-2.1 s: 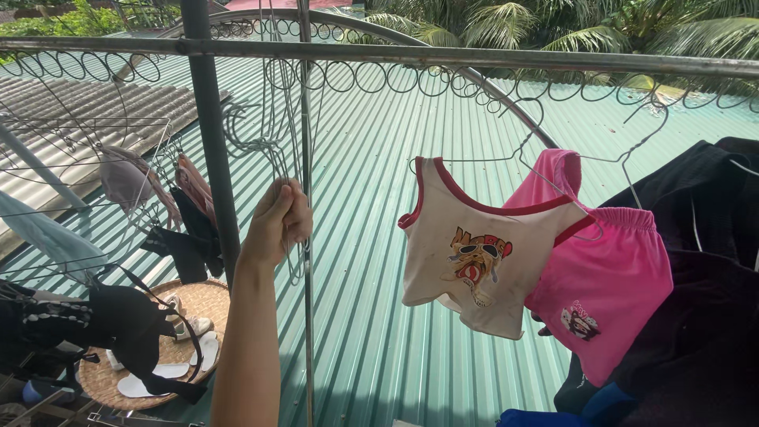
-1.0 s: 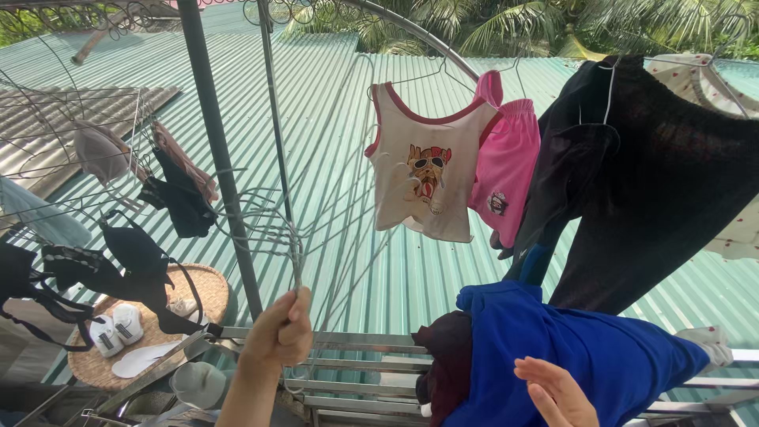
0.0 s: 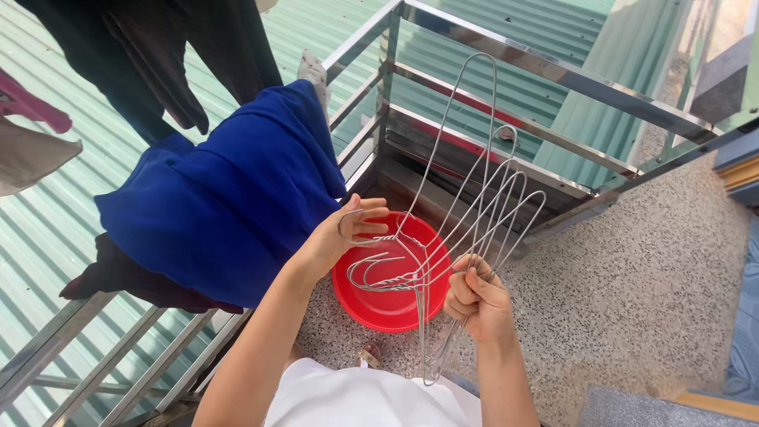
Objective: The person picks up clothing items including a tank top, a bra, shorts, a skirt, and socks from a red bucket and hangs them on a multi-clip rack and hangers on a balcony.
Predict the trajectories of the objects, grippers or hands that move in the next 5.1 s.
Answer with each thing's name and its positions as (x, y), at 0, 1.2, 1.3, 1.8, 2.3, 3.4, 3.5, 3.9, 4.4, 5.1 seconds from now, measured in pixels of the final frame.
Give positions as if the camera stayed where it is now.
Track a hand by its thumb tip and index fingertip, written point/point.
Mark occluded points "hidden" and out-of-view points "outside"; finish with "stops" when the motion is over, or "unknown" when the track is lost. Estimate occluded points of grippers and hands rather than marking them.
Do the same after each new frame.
bunch of wire hangers: (457, 267) (522, 255) (535, 261) (505, 278) (458, 310) (450, 254) (452, 253) (427, 270) (427, 273) (400, 278)
wire hanger: hidden (476, 250) (475, 253) (482, 264) (417, 270) (411, 244) (412, 242) (408, 252) (410, 253) (388, 265)
wire hanger: (439, 196) (353, 170) (355, 177) (467, 255) (336, 181) (393, 215) (396, 216) (390, 227) (388, 228) (286, 212)
left hand: (343, 192)/(377, 198) (317, 206)/(327, 213) (332, 212)/(342, 220) (422, 251)/(444, 267) (356, 213)/(365, 214) (383, 233)/(384, 236) (384, 237)/(387, 237) (384, 240)/(386, 246) (379, 242)/(383, 249) (375, 303)/(368, 312)
right hand: (478, 268)/(462, 270) (487, 288)/(475, 297) (493, 292)/(478, 301) (489, 307)/(479, 328) (450, 282)/(431, 273) (436, 285)/(438, 284) (435, 285)/(433, 284) (428, 290)/(423, 287) (426, 296)/(443, 296) (430, 316)/(414, 319)

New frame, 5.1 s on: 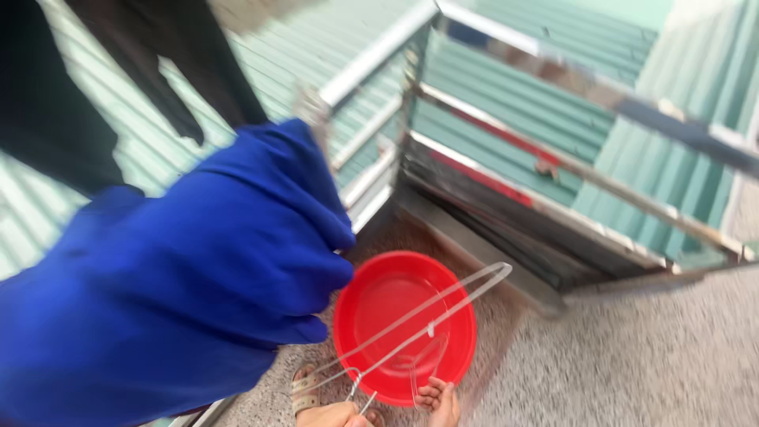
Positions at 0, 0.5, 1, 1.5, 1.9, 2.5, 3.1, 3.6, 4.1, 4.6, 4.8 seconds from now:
blue pants: (184, 279) (184, 279) (180, 193) (33, 142) (71, 139) (145, 184) (164, 146) outside outside hidden outside
right hand: (456, 375)/(433, 371) (118, 30)/(127, 20) (47, 120)/(82, 120) outside outside (44, 82)/(69, 95) outside unknown

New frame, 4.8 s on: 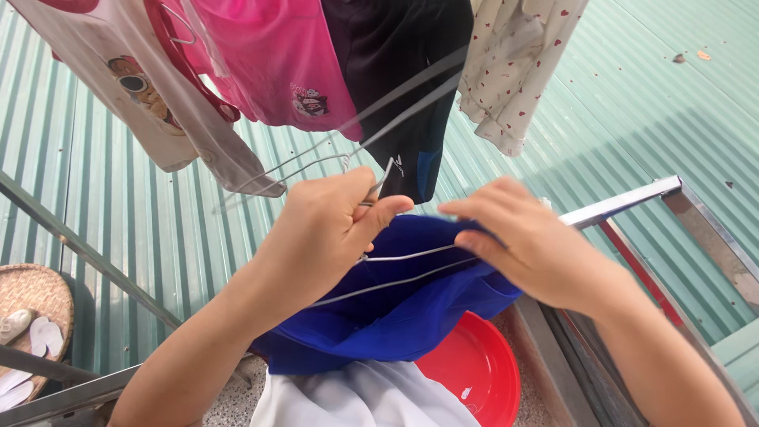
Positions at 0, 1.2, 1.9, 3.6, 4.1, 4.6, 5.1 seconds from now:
wire hanger: (385, 270) (323, 172) (209, 358) hidden outside outside outside
wire hanger: (362, 133) (156, 352) outside hidden outside outside outside
blue pants: (397, 302) (400, 279) (253, 360) outside (0, 250) (8, 223) outside
left hand: (408, 207)/(363, 219) (287, 391)/(267, 368) outside unknown
right hand: (459, 243)/(443, 210) (384, 162)/(379, 147) (333, 292)/(270, 293) unknown

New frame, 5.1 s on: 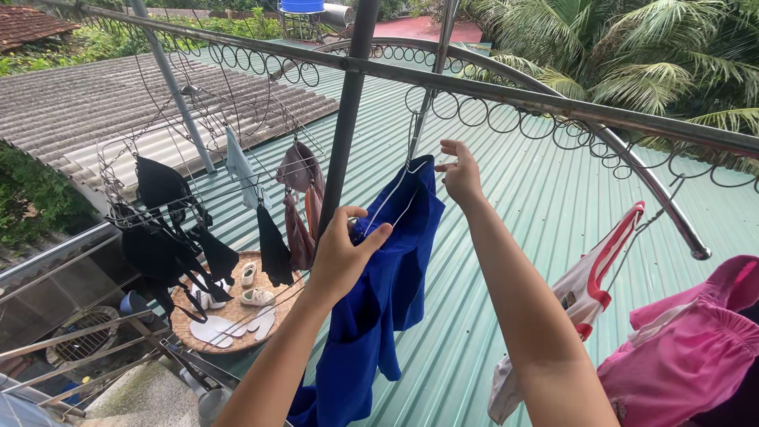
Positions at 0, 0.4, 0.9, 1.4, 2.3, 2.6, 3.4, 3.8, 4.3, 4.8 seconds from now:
wire hanger: (397, 202) (412, 177) stops
wire hanger: (279, 271) (294, 256) (218, 326) outside outside outside outside outside outside outside
blue pants: (379, 291) (391, 258) stops
left hand: (385, 226)/(365, 218) (292, 210)/(290, 200) (172, 280)/(166, 283) outside (558, 403)/(550, 391) outside outside outside outside outside
right hand: (450, 167)/(443, 143) (452, 180)/(445, 164) (435, 246)/(430, 236) outside outside outside outside outside outside outside

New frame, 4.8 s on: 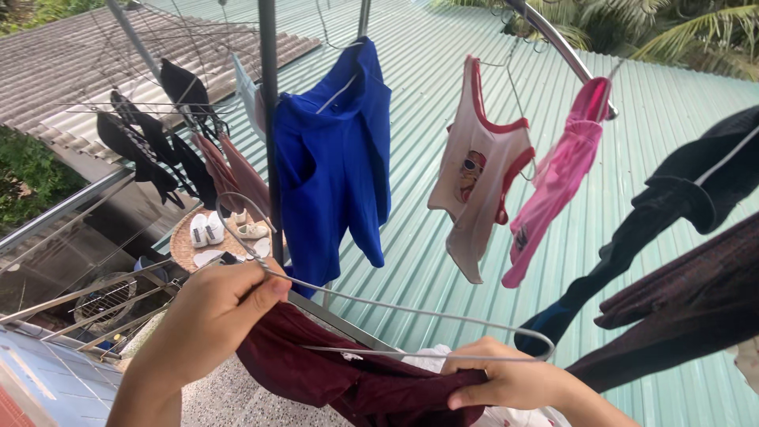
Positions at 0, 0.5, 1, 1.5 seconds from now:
wire hanger: (326, 314) (240, 275) (219, 253) (280, 152)
maroon top: (356, 377) (286, 339) (265, 326) (293, 234)
left hand: (288, 281)/(272, 301) (205, 253)/(169, 281) (221, 246)/(187, 263) (170, 173)/(166, 170)
right hand: (447, 407)/(446, 382) (390, 365)/(407, 354) (289, 287)/(280, 272) (374, 149)/(374, 127)

